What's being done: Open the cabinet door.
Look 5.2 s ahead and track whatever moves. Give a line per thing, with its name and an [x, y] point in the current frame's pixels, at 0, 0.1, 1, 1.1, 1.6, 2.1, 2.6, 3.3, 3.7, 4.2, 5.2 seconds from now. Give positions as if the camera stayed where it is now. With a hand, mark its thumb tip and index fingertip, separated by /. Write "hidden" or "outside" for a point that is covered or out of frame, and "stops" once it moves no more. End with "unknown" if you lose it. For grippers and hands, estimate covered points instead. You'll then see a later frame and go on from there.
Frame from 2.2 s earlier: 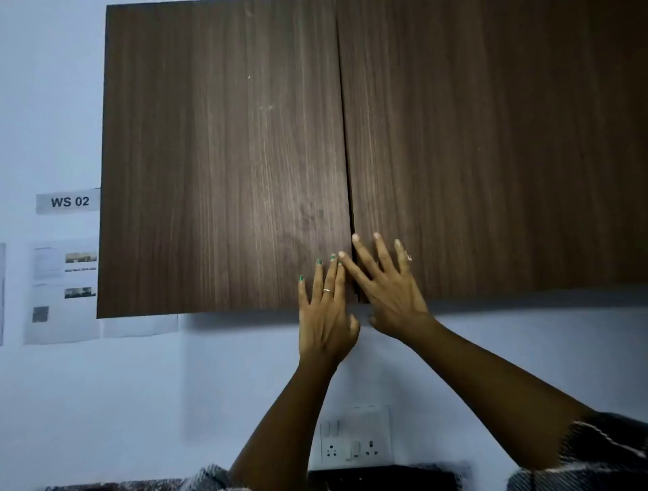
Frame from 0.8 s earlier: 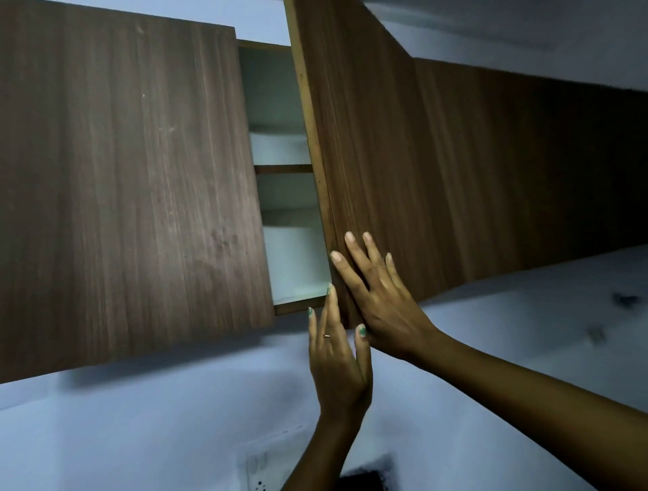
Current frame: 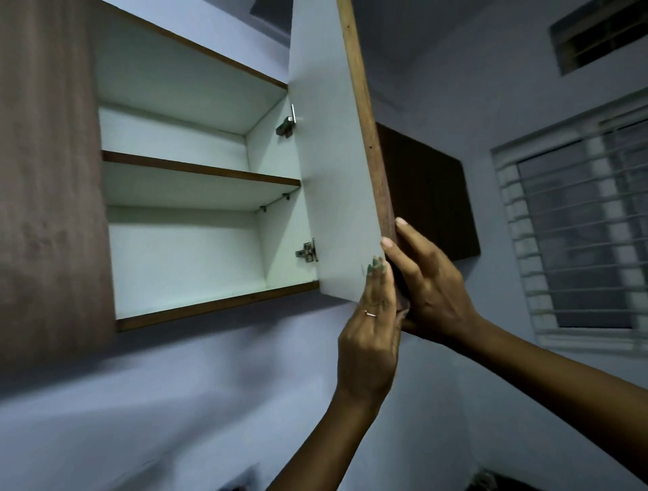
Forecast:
wooden cabinet door: [339, 152] [352, 151] [390, 160] [391, 160] [399, 163] stops
wooden cabinet door: [51, 177] [51, 177] [51, 177] [51, 177] [51, 177] [51, 177] [51, 177] outside outside hidden hidden
left hand: [401, 303]/[381, 265] [419, 299]/[407, 263] [471, 294]/[465, 252] [465, 303]/[458, 258] [457, 301]/[453, 261] [312, 321]/[310, 299] [96, 362]/[98, 317] [35, 367]/[63, 297] [78, 351]/[94, 288] outside/[21, 296] unknown
right hand: [367, 294]/[386, 236] [388, 283]/[405, 233] [494, 281]/[477, 239] [498, 279]/[479, 240] [467, 286]/[467, 255] [323, 307]/[319, 291] [108, 341]/[120, 298] [72, 312]/[116, 279] [72, 323]/[104, 284] outside/[22, 289] unknown

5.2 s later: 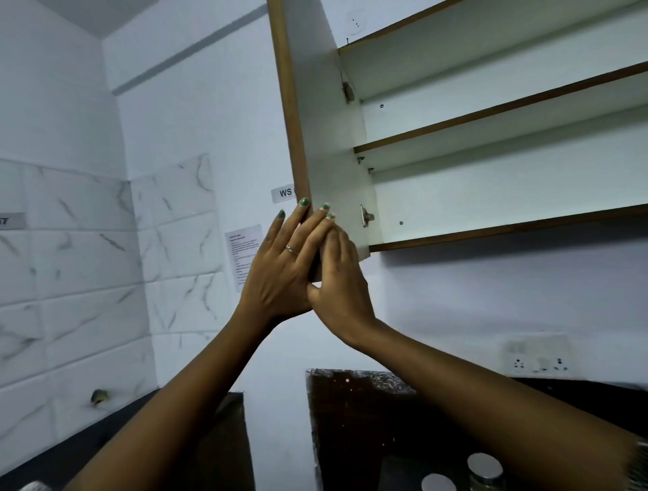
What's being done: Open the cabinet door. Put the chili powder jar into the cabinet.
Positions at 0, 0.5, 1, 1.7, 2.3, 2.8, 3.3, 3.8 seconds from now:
wooden cabinet door: [319, 132] [292, 141] [323, 207] stops
red chilli powder jar: hidden hidden hidden outside outside outside outside [592, 329]
left hand: [329, 256]/[326, 213] [269, 278]/[264, 232] [308, 274]/[304, 244] [620, 379]/[614, 338] outside outside outside [598, 311]/[571, 315]
right hand: [307, 269]/[323, 220] [257, 277]/[273, 228] [304, 288]/[306, 255] [617, 361]/[608, 360] outside outside outside [622, 354]/[603, 337]

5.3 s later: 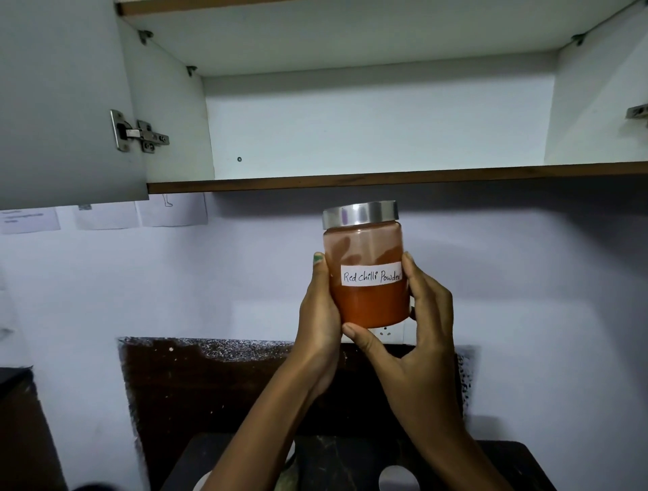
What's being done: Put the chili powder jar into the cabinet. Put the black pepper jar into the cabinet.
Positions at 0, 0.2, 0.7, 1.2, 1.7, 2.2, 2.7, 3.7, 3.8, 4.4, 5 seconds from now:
red chilli powder jar: [366, 265] [356, 270] [244, 173] [182, 147] [186, 148] stops
black pepper jar with steel lid: outside outside outside outside outside outside outside outside outside outside [353, 319]
left hand: [321, 253]/[360, 254] [313, 255]/[350, 257] [235, 209]/[213, 169] [186, 168]/[162, 143] [190, 175]/[155, 153] [185, 172]/[156, 157] [212, 216]/[185, 184] outside outside outside/[451, 474] [343, 296]/[347, 293]
right hand: [347, 325]/[405, 258] [333, 329]/[389, 251] [214, 216]/[267, 160] [155, 172]/[199, 137] [179, 191]/[202, 147] [180, 201]/[199, 152] [210, 227]/[206, 198] outside outside outside [373, 316]/[381, 289]

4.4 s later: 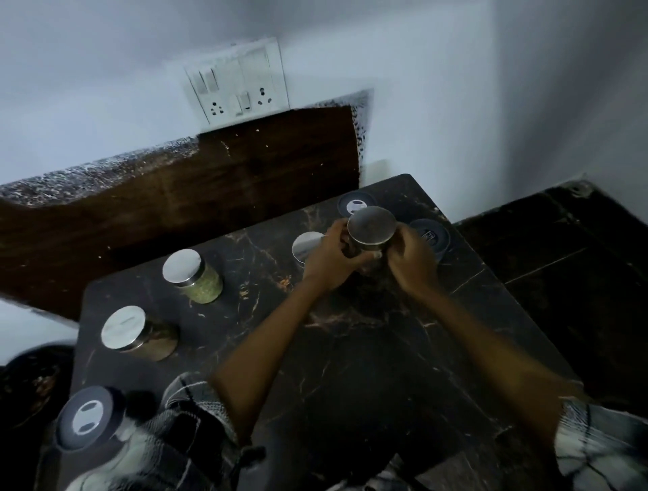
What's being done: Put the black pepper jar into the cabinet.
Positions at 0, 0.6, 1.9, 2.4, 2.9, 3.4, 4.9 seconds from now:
black pepper jar with steel lid: [370, 239] [133, 38] hidden hidden hidden hidden hidden
left hand: [375, 252]/[355, 222] outside unknown
right hand: [389, 241]/[387, 228] [191, 23]/outside unknown

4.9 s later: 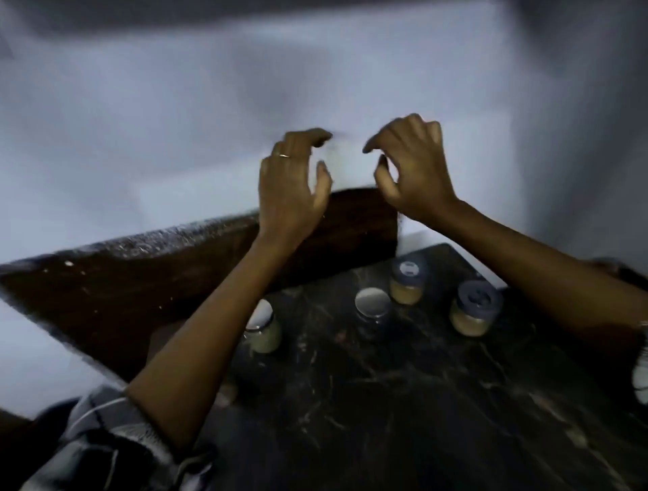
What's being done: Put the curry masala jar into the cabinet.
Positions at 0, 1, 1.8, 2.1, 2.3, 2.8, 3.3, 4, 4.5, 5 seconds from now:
garam masala jar with grey lid: [475, 309] [476, 309] [419, 203] [345, 101] [284, 35] outside outside outside outside outside
left hand: [320, 163]/[322, 135] [484, 332]/[458, 302] [423, 210]/[397, 198] [357, 88]/[325, 93] outside/[269, 23] outside outside outside outside outside
right hand: [386, 165]/[371, 154] [482, 339]/[490, 310] [412, 226]/[433, 203] [340, 148]/[367, 103] [285, 97]/[321, 32] outside outside outside [189, 12]/outside outside

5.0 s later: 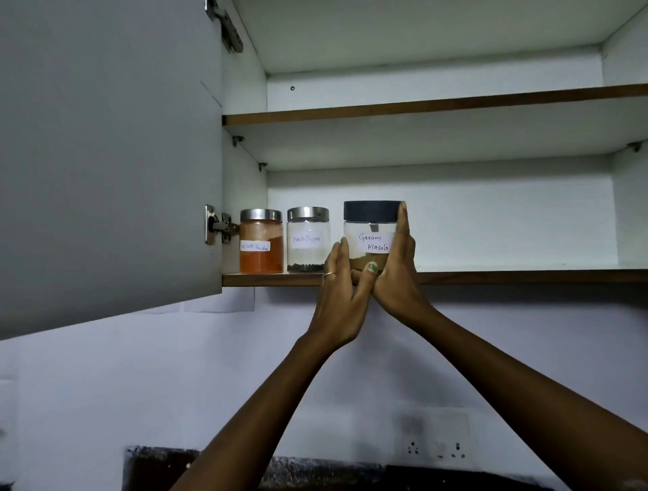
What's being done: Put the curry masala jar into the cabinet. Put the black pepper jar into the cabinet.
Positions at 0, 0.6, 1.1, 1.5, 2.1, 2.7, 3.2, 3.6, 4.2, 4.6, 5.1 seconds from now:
garam masala jar with grey lid: [372, 238] [355, 239] stops
black pepper jar with grey lid: outside outside outside outside outside outside outside outside [480, 382] [501, 357] [488, 348]
left hand: [370, 262]/[345, 233] [371, 278]/[336, 249] [377, 286]/[340, 250] [402, 429]/[377, 378] outside outside outside [401, 473]/[402, 451] [511, 392]/[441, 325] [525, 386]/[457, 310] [496, 386]/[442, 304]
right hand: [345, 266]/[403, 201] [337, 266]/[383, 224] [345, 275]/[376, 236] [354, 407]/[358, 368] outside outside outside outside/[434, 475] [501, 398]/[525, 347] [473, 412]/[531, 334] [446, 394]/[520, 317]

